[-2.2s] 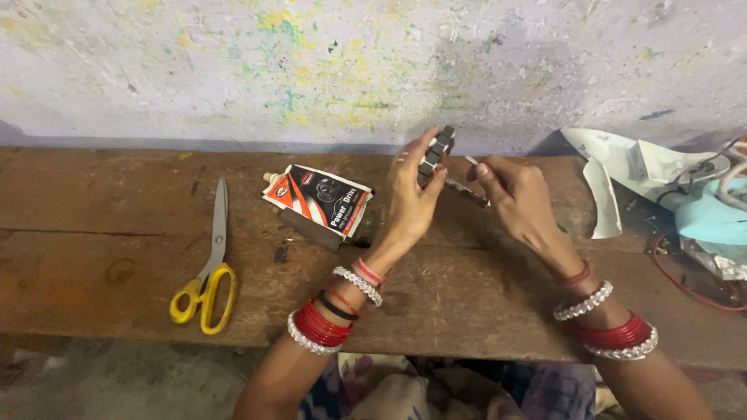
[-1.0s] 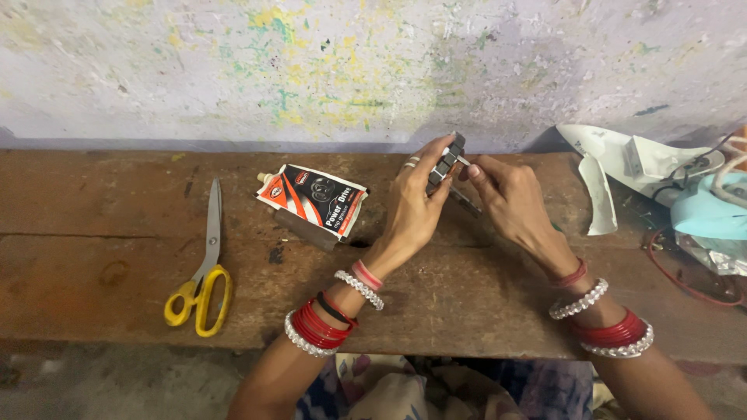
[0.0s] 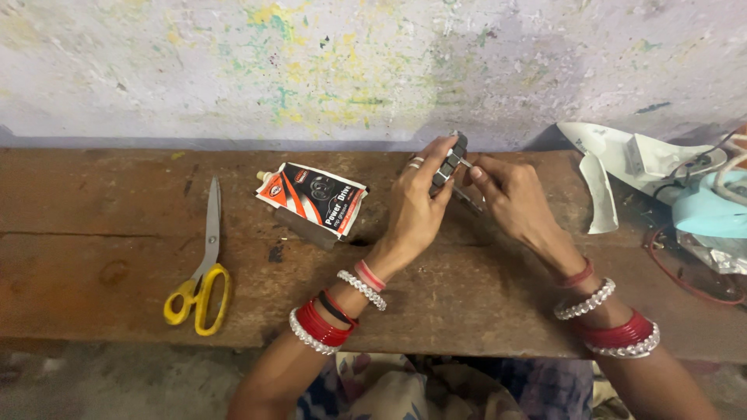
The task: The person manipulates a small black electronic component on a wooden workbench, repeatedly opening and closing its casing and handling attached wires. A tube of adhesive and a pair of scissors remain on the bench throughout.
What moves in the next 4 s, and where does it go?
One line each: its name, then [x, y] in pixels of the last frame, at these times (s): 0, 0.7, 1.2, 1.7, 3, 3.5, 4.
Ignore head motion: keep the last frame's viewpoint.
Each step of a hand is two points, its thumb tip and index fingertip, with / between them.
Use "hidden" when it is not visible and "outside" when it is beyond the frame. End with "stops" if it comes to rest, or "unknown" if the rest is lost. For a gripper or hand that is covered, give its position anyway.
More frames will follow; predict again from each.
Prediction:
black motor stator with metal shaft: [448, 163] [450, 167] [450, 165] [449, 166] [448, 162] [437, 158] [433, 159]
green-handled screwdriver: [508, 194] [506, 197] [505, 203] [520, 208] [506, 205] [529, 210] [543, 223]
left hand: [449, 177]/[452, 134] [451, 181]/[456, 139] [452, 180]/[458, 137] [449, 180]/[456, 139] [450, 180]/[453, 141] [443, 172]/[431, 146] [444, 173]/[440, 148]
right hand: [473, 169]/[473, 178] [471, 175]/[470, 177] [470, 172]/[472, 179] [473, 176]/[477, 180] [468, 173]/[466, 169] [488, 194]/[488, 187] [461, 161]/[464, 138]

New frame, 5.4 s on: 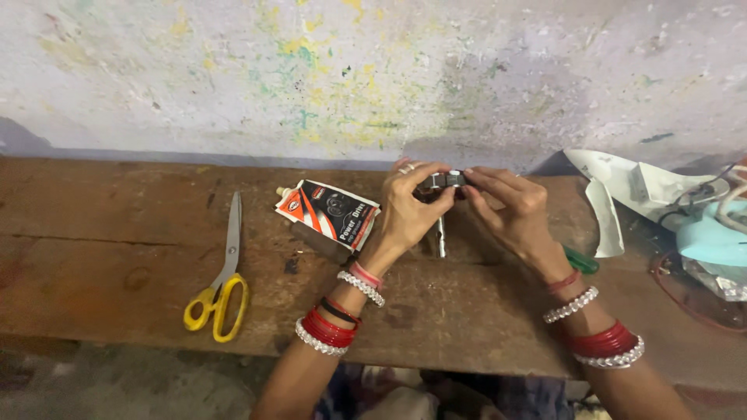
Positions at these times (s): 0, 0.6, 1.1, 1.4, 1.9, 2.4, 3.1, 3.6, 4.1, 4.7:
left hand: [451, 189]/[446, 172] [446, 190]/[435, 174] [448, 188]/[440, 173] [450, 190]/[445, 169] [451, 190]/[443, 173] [447, 191]/[434, 164] [448, 186]/[435, 164] [440, 175]/[445, 154] [454, 199]/[455, 167] [456, 199]/[456, 168]
right hand: [468, 188]/[469, 172] [463, 189]/[465, 174] [464, 188]/[465, 174] [463, 190]/[468, 175] [464, 191]/[470, 179] [474, 185]/[473, 172] [449, 199]/[458, 187] [463, 184]/[463, 165] [461, 193]/[469, 179] [475, 184]/[467, 181]

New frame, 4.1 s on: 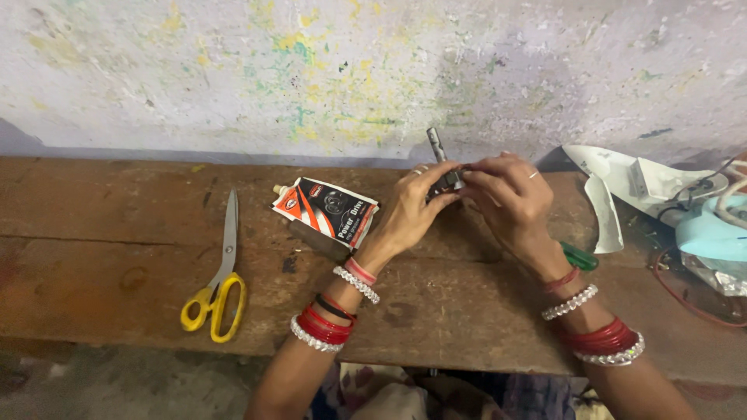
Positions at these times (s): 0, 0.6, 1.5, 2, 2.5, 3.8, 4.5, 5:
black motor stator with metal shaft: [449, 181] [448, 182] [459, 185] [459, 183] [430, 168] [449, 174] [449, 180] [458, 178]
small white insulation piece: hidden hidden [474, 180] [474, 182] [499, 180] [477, 234] stops
left hand: [455, 195]/[456, 162] [457, 195]/[457, 163] [465, 193]/[455, 170] [464, 194]/[448, 179] [441, 171]/[421, 164] [459, 189]/[444, 161] [449, 191]/[446, 158] [457, 200]/[447, 174]
right hand: [463, 189]/[470, 174] [476, 179]/[468, 176] [475, 180]/[477, 196] [480, 182]/[479, 188] [508, 173]/[520, 185] [479, 189]/[486, 138] [467, 198]/[475, 169] [482, 177]/[499, 168]

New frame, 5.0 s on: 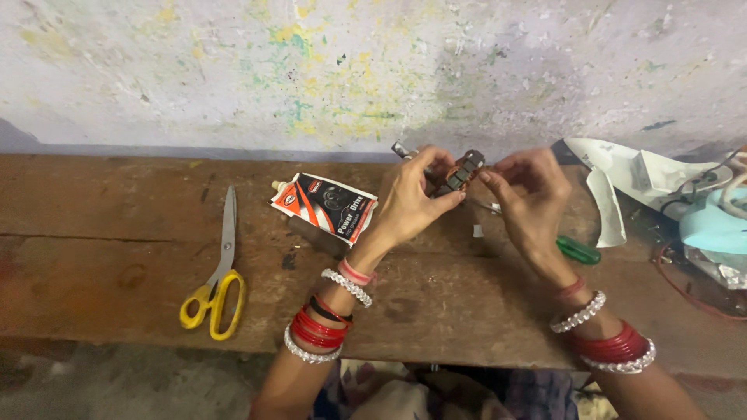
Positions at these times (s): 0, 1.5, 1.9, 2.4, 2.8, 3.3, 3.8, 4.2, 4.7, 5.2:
black motor stator with metal shaft: [460, 174] [461, 182] [457, 186] [452, 183] [443, 184] [450, 190] [442, 181] [436, 183] [437, 189] [458, 162]
left hand: [459, 197]/[449, 171] [459, 184]/[454, 174] [455, 183]/[452, 177] [446, 176]/[441, 174] [437, 184]/[432, 183] [457, 182]/[449, 170] [461, 204]/[438, 131] [456, 208]/[415, 137] [452, 241]/[400, 227] [464, 209]/[435, 158]
right hand: [485, 173]/[502, 164] [480, 186]/[477, 181] [478, 188]/[474, 186] [438, 215]/[466, 177] [436, 218]/[456, 174] [438, 217]/[460, 180] [441, 224]/[465, 177] [446, 244]/[451, 175] [459, 202]/[454, 185] [472, 172]/[468, 165]

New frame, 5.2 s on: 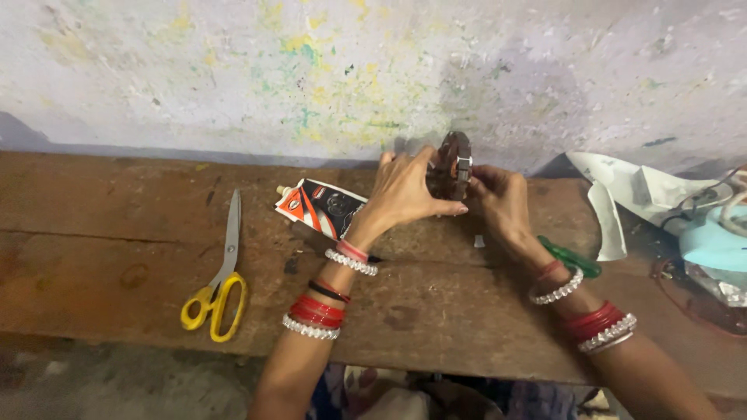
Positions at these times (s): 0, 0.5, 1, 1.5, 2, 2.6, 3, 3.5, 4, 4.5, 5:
left hand: [460, 212]/[433, 163] [460, 204]/[433, 166] [455, 200]/[439, 173] [452, 192]/[443, 184] [448, 194]/[443, 196] [456, 194]/[448, 188] [461, 207]/[443, 186] [458, 200]/[437, 185] [461, 198]/[439, 182] [466, 207]/[440, 183] [464, 205]/[438, 181]
right hand: [469, 177]/[465, 171] [475, 173]/[474, 170] [466, 186]/[469, 177] [471, 186]/[473, 176] [469, 192]/[468, 179] [466, 196]/[471, 182] [468, 197]/[472, 188] [471, 191]/[475, 181] stops

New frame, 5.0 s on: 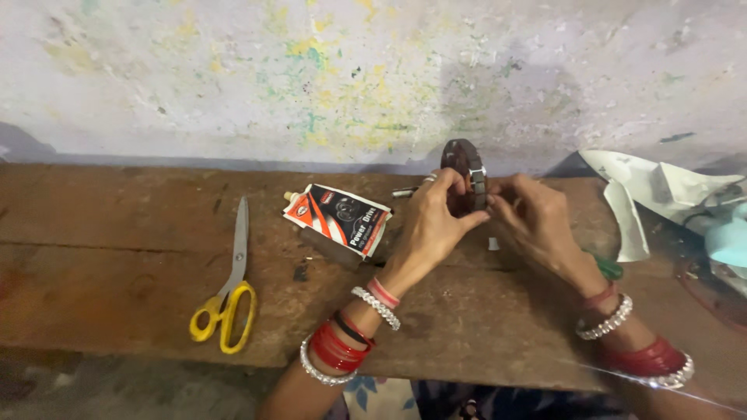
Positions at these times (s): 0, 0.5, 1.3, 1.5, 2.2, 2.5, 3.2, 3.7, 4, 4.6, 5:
black motor stator with metal shaft: [466, 178] [468, 175] [463, 174] [465, 175] [464, 176] [462, 174] [472, 193] [465, 201] [469, 196] [466, 204] [467, 204]
left hand: [486, 215]/[458, 191] [484, 218]/[458, 197] [484, 215]/[458, 197] [484, 217]/[459, 196] [482, 216]/[458, 199] [474, 195]/[456, 190] [468, 209]/[480, 157] [474, 216]/[471, 184] [478, 213]/[475, 181] [472, 219]/[473, 189] [472, 218]/[473, 190]
right hand: [489, 199]/[496, 187] [492, 203]/[494, 199] [491, 204]/[499, 191] [494, 205]/[499, 189] [491, 207]/[501, 194] [481, 210]/[498, 180] [485, 210]/[500, 178] [484, 209]/[500, 173] [489, 202]/[511, 170] [488, 216]/[493, 186] [492, 213]/[496, 184]

